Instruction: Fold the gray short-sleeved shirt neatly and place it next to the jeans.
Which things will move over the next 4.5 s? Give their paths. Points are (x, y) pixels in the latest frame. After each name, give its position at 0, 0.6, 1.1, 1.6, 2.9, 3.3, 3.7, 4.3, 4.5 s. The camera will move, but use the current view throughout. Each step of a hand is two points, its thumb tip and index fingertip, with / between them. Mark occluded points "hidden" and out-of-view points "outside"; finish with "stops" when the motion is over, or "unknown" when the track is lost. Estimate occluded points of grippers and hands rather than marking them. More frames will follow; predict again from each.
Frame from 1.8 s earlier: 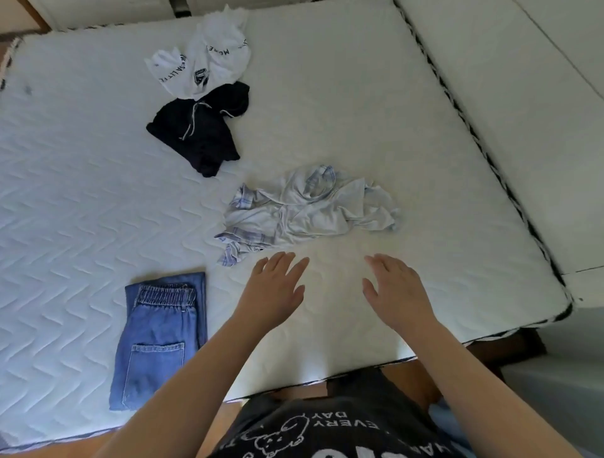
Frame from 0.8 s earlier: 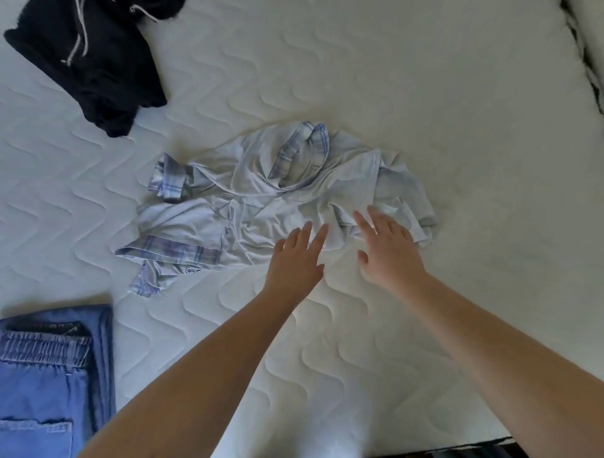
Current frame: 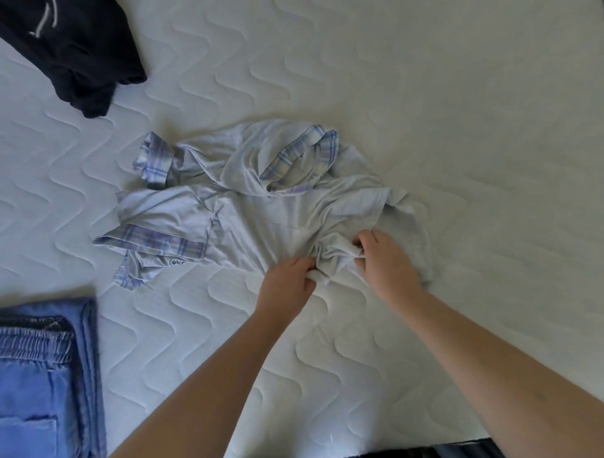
gray short-sleeved shirt with plaid trim: (274, 210) (258, 306) outside outside hidden hidden hidden hidden outside
left hand: (310, 276)/(310, 273) (233, 366)/(255, 336) unknown
right hand: (357, 260)/(361, 252) (375, 373)/(388, 359) unknown

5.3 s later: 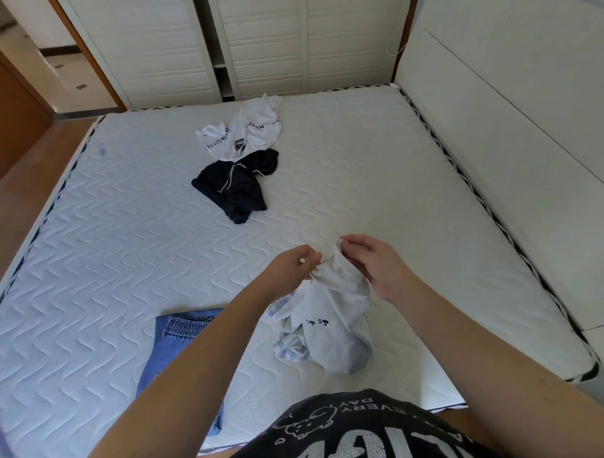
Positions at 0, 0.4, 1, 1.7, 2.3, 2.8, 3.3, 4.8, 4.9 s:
gray short-sleeved shirt with plaid trim: (326, 312) (320, 308) (314, 303) (308, 252) (316, 273) (313, 297) (306, 315) (302, 318) (301, 319)
left hand: (320, 254)/(318, 266) (327, 242)/(331, 247) (287, 238)/(293, 236) (259, 150)/(276, 146) (248, 220)/(245, 219) (259, 311)/(254, 303) (237, 326)/(232, 337) (211, 338)/(217, 336) (208, 340)/(212, 340)
right hand: (341, 246)/(339, 242) (332, 238)/(329, 232) (321, 281)/(320, 281) (359, 283)/(381, 282) (429, 278)/(421, 277) (393, 301)/(412, 314) (391, 348)/(412, 359) (417, 336)/(413, 332) (421, 336)/(416, 337)

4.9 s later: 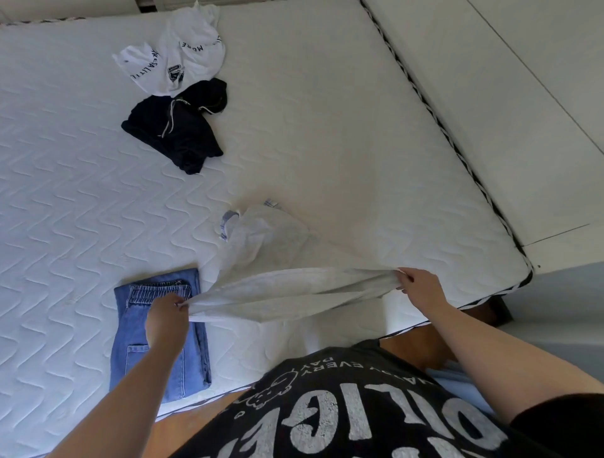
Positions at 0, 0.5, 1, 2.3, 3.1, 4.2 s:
gray short-sleeved shirt with plaid trim: (281, 272) (301, 265) (318, 252) (318, 72) (336, 143) (333, 228)
left hand: (182, 307)/(187, 306) (205, 301)/(213, 289) (254, 265)/(261, 266) outside (265, 180)/(267, 181) (284, 345)/(280, 350)
right hand: (400, 273)/(394, 274) (437, 277)/(426, 267) (446, 241)/(443, 244) outside (461, 144)/(459, 142) (452, 297)/(454, 301)

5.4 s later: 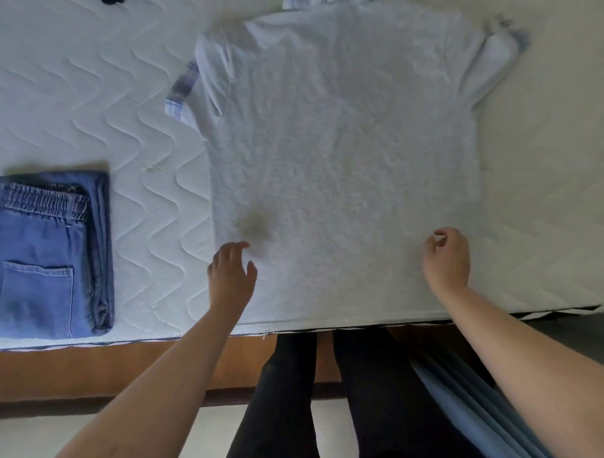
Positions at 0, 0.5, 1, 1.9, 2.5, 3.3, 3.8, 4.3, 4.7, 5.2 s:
gray short-sleeved shirt with plaid trim: (344, 161) (344, 161) (344, 161) (344, 161) (341, 148) (322, 137) (318, 139) (308, 141) (312, 140) (308, 134)
left hand: (250, 264)/(246, 247) (273, 182)/(272, 161) (263, 140)/(264, 118) (262, 141)/(265, 123) (219, 81)/(223, 48) (152, 77)/(156, 91) (194, 114)/(166, 100) (162, 108)/(165, 118) (182, 121)/(183, 122) (185, 95)/(173, 82)
right hand: (432, 239)/(436, 234) (331, 173)/(333, 148) (275, 108)/(279, 82) (268, 83)/(268, 60) stops

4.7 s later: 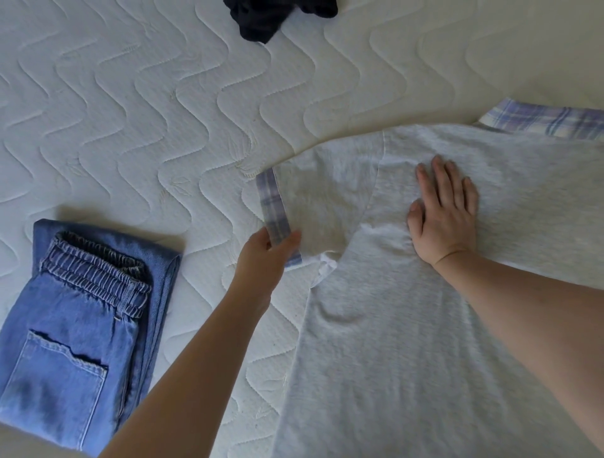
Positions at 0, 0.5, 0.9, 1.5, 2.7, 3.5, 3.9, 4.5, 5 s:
gray short-sleeved shirt with plaid trim: (458, 297) (456, 289) (467, 282) (471, 278) (462, 280) (458, 290) (463, 298) stops
left hand: (300, 231)/(299, 229) (320, 204)/(308, 183) (404, 141)/(384, 132) (383, 128)/(369, 141) (306, 172)/(288, 160) (296, 214)/(289, 217) (295, 239)/(273, 220) (337, 257)/(330, 223) (345, 262)/(339, 228)
right hand: (420, 202)/(426, 166) (419, 202)/(426, 166) (419, 202)/(425, 167) (416, 201)/(423, 167) (370, 160)/(386, 126) (366, 163)/(384, 125) stops

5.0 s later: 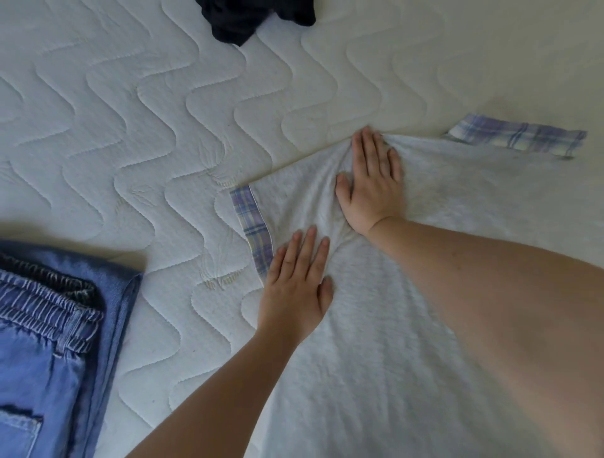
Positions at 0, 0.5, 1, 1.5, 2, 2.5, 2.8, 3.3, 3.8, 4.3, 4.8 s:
gray short-sleeved shirt with plaid trim: (429, 302) (429, 302) (429, 302) (464, 283) (495, 288) (506, 285) (510, 290) (533, 287) (555, 293) (541, 291) (533, 283)
left hand: (327, 275)/(320, 239) (406, 292)/(409, 252) (583, 276)/(578, 243) outside (601, 256)/(602, 218) (603, 256)/outside outside outside outside outside outside
right hand: (343, 175)/(361, 137) (446, 220)/(467, 181) (594, 284)/(584, 260) outside outside outside outside outside outside outside outside

